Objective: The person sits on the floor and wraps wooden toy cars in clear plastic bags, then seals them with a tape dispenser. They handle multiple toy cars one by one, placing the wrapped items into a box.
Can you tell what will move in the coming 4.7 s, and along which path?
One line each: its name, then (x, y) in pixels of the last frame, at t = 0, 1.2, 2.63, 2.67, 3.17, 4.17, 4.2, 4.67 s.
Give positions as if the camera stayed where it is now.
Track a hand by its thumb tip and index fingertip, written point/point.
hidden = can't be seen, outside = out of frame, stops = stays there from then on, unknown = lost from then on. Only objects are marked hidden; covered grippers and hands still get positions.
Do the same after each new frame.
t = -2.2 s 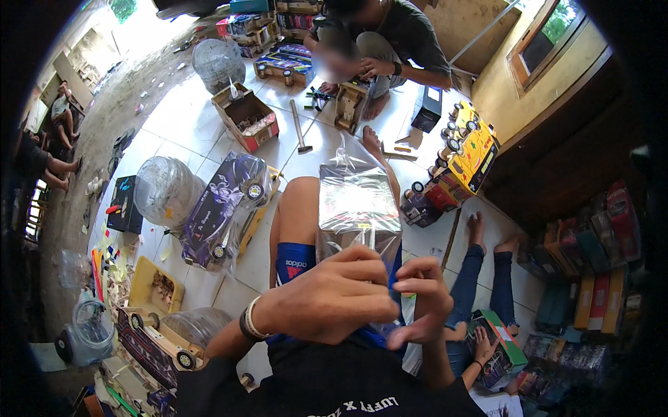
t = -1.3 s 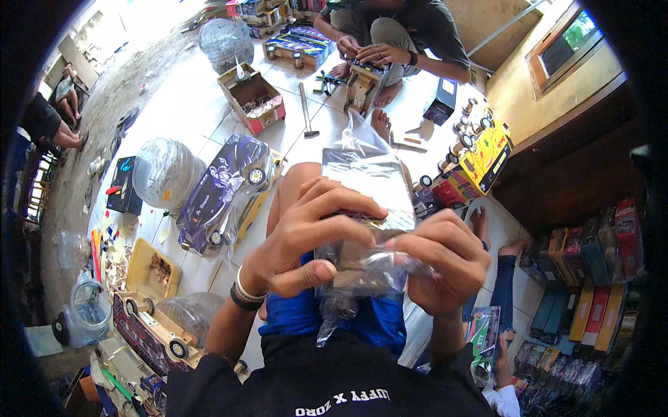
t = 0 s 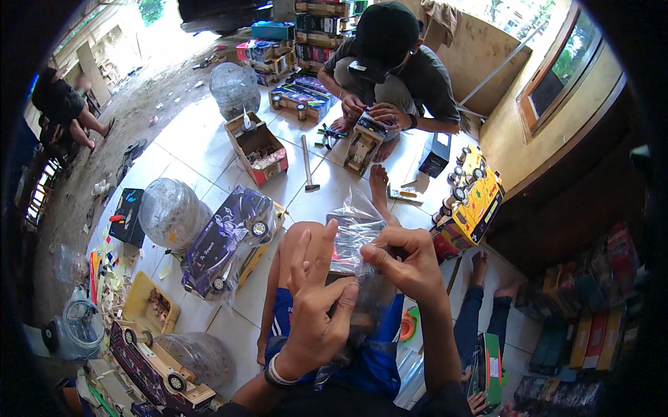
dark toy bus in clear plastic bag: (353, 273) (350, 285) (361, 311) (361, 310) (359, 292) (356, 317) (359, 313) (398, 262)
green and orange tape dispenser: (410, 325) hidden (338, 255) (354, 252) (450, 278) (457, 290) (453, 297) (401, 347)
left hand: (349, 289)/(349, 285) (353, 236)/(371, 257) (381, 238)/(384, 246) (382, 243)/(383, 251) (362, 202)/(364, 237) (377, 271)/(363, 276) (379, 265)/(366, 270) (403, 263)/(386, 266)
right hand: (358, 249)/(364, 256) (414, 317)/(422, 317) (382, 247)/(341, 234) (397, 247)/(355, 231) (480, 286)/(468, 264) (433, 281)/(438, 271) (429, 287)/(434, 278) (385, 301)/(389, 297)

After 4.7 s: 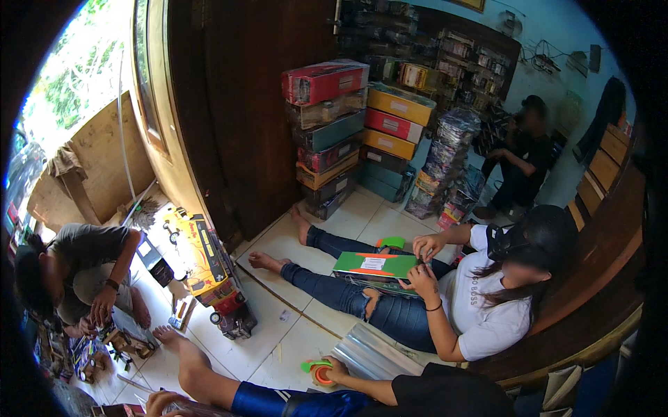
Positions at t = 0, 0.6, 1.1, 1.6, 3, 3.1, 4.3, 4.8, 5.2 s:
dark toy bus in clear plastic bag: (188, 410) outside outside outside outside outside outside outside (271, 401)
green and orange tape dispenser: (319, 371) (316, 382) (316, 382) hidden outside outside (277, 337) (309, 361) (309, 361)
left hand: (184, 413)/(195, 414) (159, 403)/(155, 405) (167, 407)/(168, 398) outside outside outside outside outside (267, 398)/(231, 383)
right hand: (277, 367)/(274, 362) (277, 361)/(274, 356) (267, 344)/(261, 341) (324, 357)/(333, 345) (141, 377)/(128, 394) (165, 366)/(149, 359) (281, 332)/(269, 324) (285, 343)/(286, 330) (294, 316)/(277, 318)

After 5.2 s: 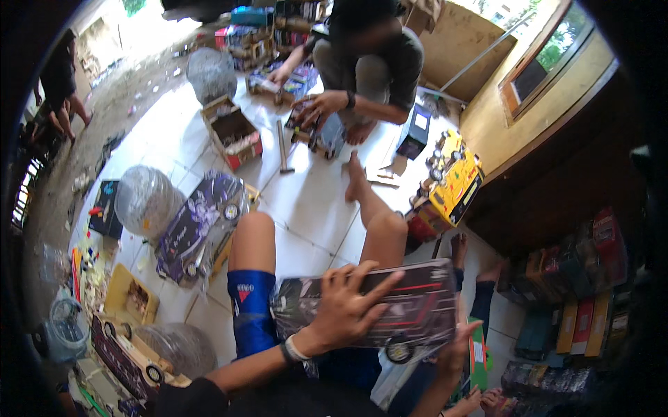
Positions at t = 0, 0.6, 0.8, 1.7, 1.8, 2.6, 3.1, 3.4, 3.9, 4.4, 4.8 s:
dark toy bus in clear plastic bag: (371, 308) (367, 315) (367, 313) (301, 255) (304, 256) (324, 280) (325, 272) (320, 268) (328, 285) (325, 293) (327, 297)
left hand: (383, 309)/(393, 271) (280, 267)/(286, 270) (301, 261)/(311, 273) (308, 251)/(313, 238) (317, 249)/(321, 241) (337, 261)/(333, 254) (331, 238)/(331, 226) (324, 249)/(338, 240) (321, 252)/(322, 252) (311, 258)/(318, 248) (332, 262)/(337, 244)
right hand: (466, 311)/(450, 292) (468, 321)/(463, 304) (465, 323)/(459, 306) (357, 246)/(352, 243) (343, 252)/(354, 242) (334, 264)/(337, 257) (338, 247)/(341, 237) (340, 242)/(344, 236) (348, 241)/(361, 223) (338, 265)/(344, 248) (342, 262)/(342, 256)

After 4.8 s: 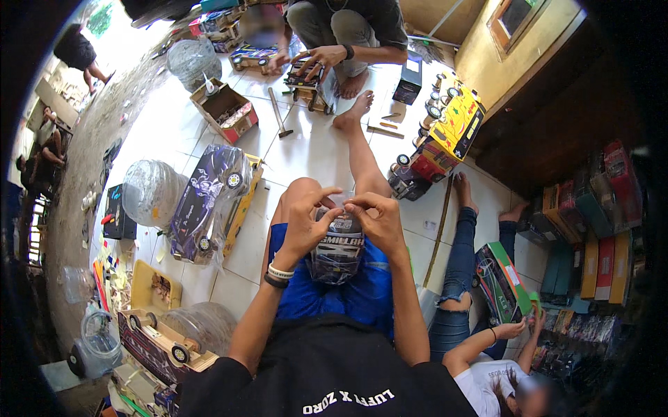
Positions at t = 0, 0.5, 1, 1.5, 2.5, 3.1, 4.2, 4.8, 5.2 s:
left hand: (338, 207)/(339, 188) (345, 209)/(347, 194) (342, 205)/(340, 190) (340, 205)/(335, 207) (335, 215)/(333, 210) (336, 213)/(332, 212) (336, 218)/(335, 214) stops
right hand: (348, 206)/(347, 201) (351, 196)/(362, 180) (348, 215)/(351, 195) (346, 211)/(350, 209) (345, 202)/(351, 214) (357, 215)/(358, 204) (345, 211)/(344, 206) (347, 220)/(351, 216) (343, 217)/(351, 221)

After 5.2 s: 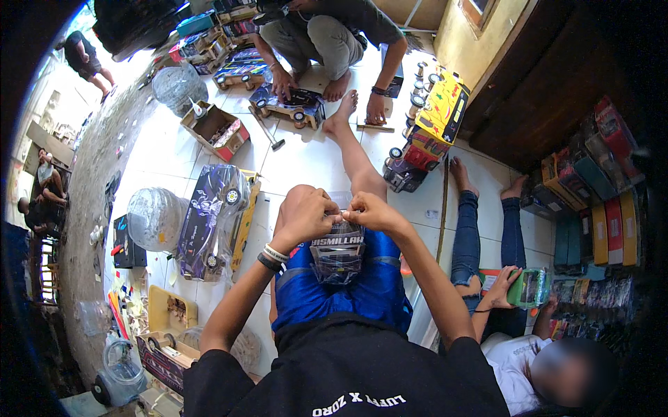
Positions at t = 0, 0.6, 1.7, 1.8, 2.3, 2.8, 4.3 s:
left hand: (339, 221)/(335, 215) (339, 222)/(338, 222) (313, 220)/(311, 217) (326, 221)/(323, 215) (336, 226)/(332, 223) (337, 225)/(332, 225) (336, 243)/(342, 234)
right hand: (342, 218)/(350, 220) (345, 227)/(347, 219) (337, 227)/(342, 223) (339, 227)/(345, 222) (345, 217)/(346, 211) (359, 223)/(362, 218) (347, 241)/(352, 236)

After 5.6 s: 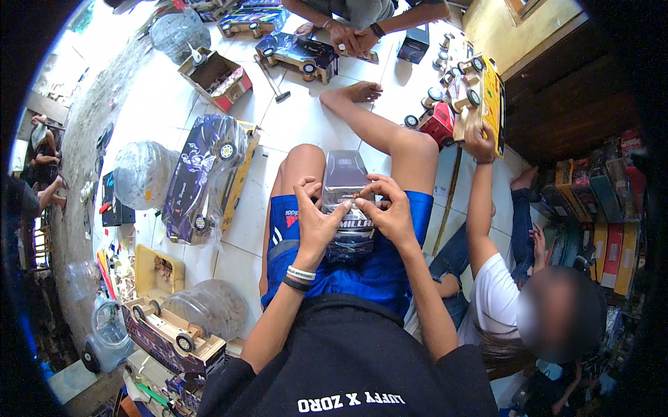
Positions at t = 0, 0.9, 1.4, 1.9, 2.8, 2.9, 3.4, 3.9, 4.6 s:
dark toy bus in clear plastic bag: (348, 211) (348, 201) (355, 202) (360, 203) (355, 209) (349, 211) (358, 197) (350, 190) (355, 197)
green and orange tape dispenser: (418, 244) (418, 244) (420, 234) (371, 146) (319, 191) (323, 207) (348, 244) (347, 223) (455, 242)
left hand: (346, 202)/(322, 177) (346, 177)/(329, 159) (352, 176)/(333, 153) (357, 177)/(348, 157) (359, 179)/(351, 162) (359, 181)/(351, 163) (353, 188)/(357, 176) (338, 211)/(357, 211) (352, 231)/(367, 201)
right hand: (358, 202)/(361, 194) (439, 184)/(437, 180) (412, 234)/(423, 236) (413, 139)/(412, 127) (366, 168)/(374, 156) (364, 204)/(372, 182) (353, 263)/(366, 230) (342, 221)/(358, 199) (467, 248)/(466, 231)

